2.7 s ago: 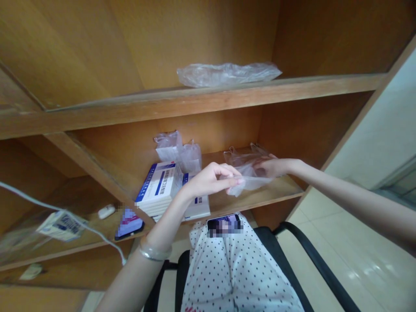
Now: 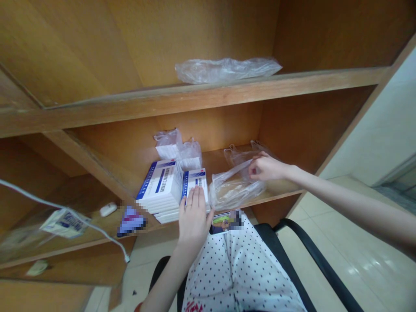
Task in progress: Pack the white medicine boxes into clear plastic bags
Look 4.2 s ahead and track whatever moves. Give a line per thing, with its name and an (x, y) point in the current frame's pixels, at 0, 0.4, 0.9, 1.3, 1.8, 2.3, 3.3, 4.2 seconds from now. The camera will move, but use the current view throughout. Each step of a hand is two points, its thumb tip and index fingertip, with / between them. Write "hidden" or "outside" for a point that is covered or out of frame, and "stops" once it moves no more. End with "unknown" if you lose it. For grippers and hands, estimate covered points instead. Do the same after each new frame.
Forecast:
clear plastic bag: (235, 189) (236, 188) (236, 190) (239, 189) (246, 192) (246, 192) (240, 195) (237, 200)
small stack of white and blue medicine boxes: (194, 186) (194, 188) (197, 195) (200, 196) (202, 179) (239, 162) (233, 178) (230, 181)
left hand: (211, 206)/(205, 189) (217, 207)/(204, 190) (206, 221)/(205, 200) (211, 217)/(197, 199) (220, 203)/(208, 183) (228, 190)/(223, 169) (208, 180)/(209, 181) (201, 173)/(203, 175)
right hand: (252, 178)/(253, 179) (247, 183)/(247, 184) (248, 182)/(250, 183) (242, 178)/(241, 179) (233, 161)/(223, 162) (249, 162)/(238, 151) (251, 191)/(229, 164) (240, 194)/(224, 167)

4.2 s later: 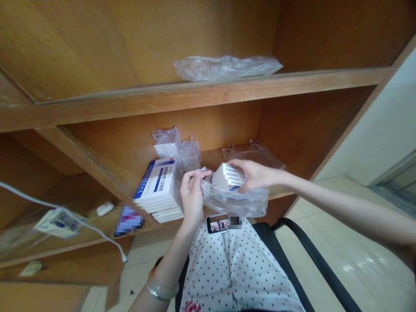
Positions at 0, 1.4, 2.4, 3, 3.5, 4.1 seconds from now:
clear plastic bag: (237, 199) (241, 195) (234, 187) (234, 187) (237, 182) (237, 184)
small stack of white and blue medicine boxes: (229, 180) (238, 182) (227, 183) (227, 182) (235, 178) (235, 183)
left hand: (200, 173)/(202, 174) (223, 169)/(227, 173) (212, 154)/(214, 151) (216, 156)/(219, 152) (216, 155)/(219, 151) (223, 167)/(228, 162)

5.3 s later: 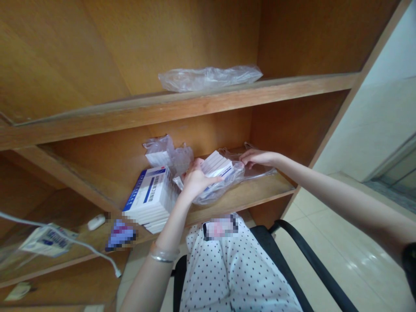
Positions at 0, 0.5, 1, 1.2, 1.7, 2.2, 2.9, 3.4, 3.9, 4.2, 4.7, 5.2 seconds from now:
clear plastic bag: (220, 185) (220, 184) (219, 181) (219, 180) (222, 181) (224, 185) (218, 176) (215, 176) (218, 182) (216, 182) (219, 174) (217, 179)
small stack of white and blue medicine boxes: (216, 170) (218, 173) (219, 175) (218, 174) (221, 178) (220, 181) (218, 186) (216, 187) (218, 189) (216, 189) (218, 184) (218, 189)
left hand: (223, 179)/(206, 164) (221, 180)/(209, 166) (222, 185)/(210, 168) (222, 185)/(210, 167) (224, 190)/(213, 170) unknown
right hand: (243, 165)/(241, 168) (231, 159)/(229, 167) (232, 157)/(232, 159) (234, 152)/(233, 153) (231, 169)/(223, 163) (229, 173)/(223, 169) (247, 146)/(243, 139) (232, 142)/(238, 147) unknown

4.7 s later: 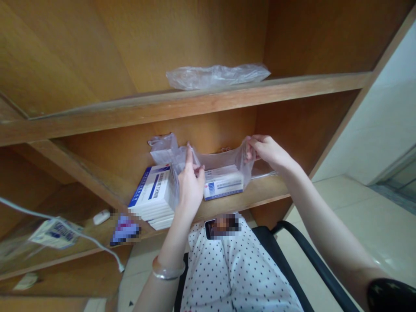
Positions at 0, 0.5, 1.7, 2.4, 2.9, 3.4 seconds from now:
clear plastic bag: (223, 172) (221, 178) (227, 181) (220, 180) (221, 179) (224, 184)
left hand: (202, 168)/(190, 147) (195, 166)/(186, 154) (195, 172)/(189, 161) (192, 168)/(186, 165) (192, 154)/(192, 157) (220, 168)/(218, 157)
right hand: (244, 136)/(249, 149) (243, 146)/(249, 144) (228, 193)/(212, 179) (231, 163)/(225, 149) (245, 147)/(247, 149) (217, 158)/(218, 165)

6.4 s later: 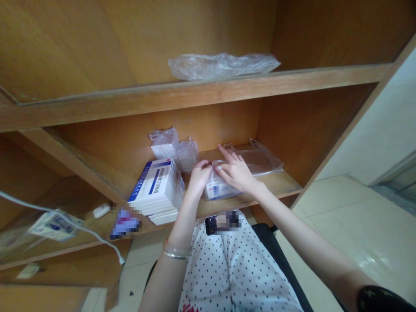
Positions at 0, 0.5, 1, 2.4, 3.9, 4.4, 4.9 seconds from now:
left hand: (213, 167)/(214, 164) (206, 164)/(209, 165) (198, 168)/(202, 167) (222, 170)/(223, 168) (213, 171)/(213, 173) (215, 169)/(216, 167) (215, 155)/(214, 160)
right hand: (218, 170)/(218, 174) (224, 170)/(217, 170) (240, 180)/(241, 183) (235, 186)/(232, 185) (227, 187)/(227, 186) (225, 185)/(225, 185) (233, 182)/(232, 182)

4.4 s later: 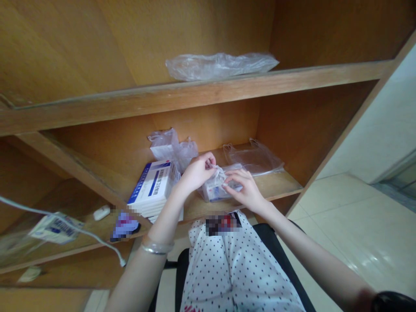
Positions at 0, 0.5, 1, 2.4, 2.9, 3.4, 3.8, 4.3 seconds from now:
small stack of white and blue medicine boxes: (220, 186) (220, 186) (223, 184) (222, 178) stops
left hand: (214, 170)/(216, 168) (215, 156)/(213, 161) (211, 157)/(209, 162) (206, 171)/(208, 167) (204, 175)/(207, 169) (199, 177)/(199, 174) (198, 176)/(199, 177) (200, 178)/(201, 178)
right hand: (225, 186)/(225, 186) (233, 183)/(232, 183) (237, 197)/(239, 199) (230, 178)/(236, 167) (233, 177)/(237, 168) (239, 166)/(237, 165) (238, 162)/(230, 157) (235, 177)/(230, 167)

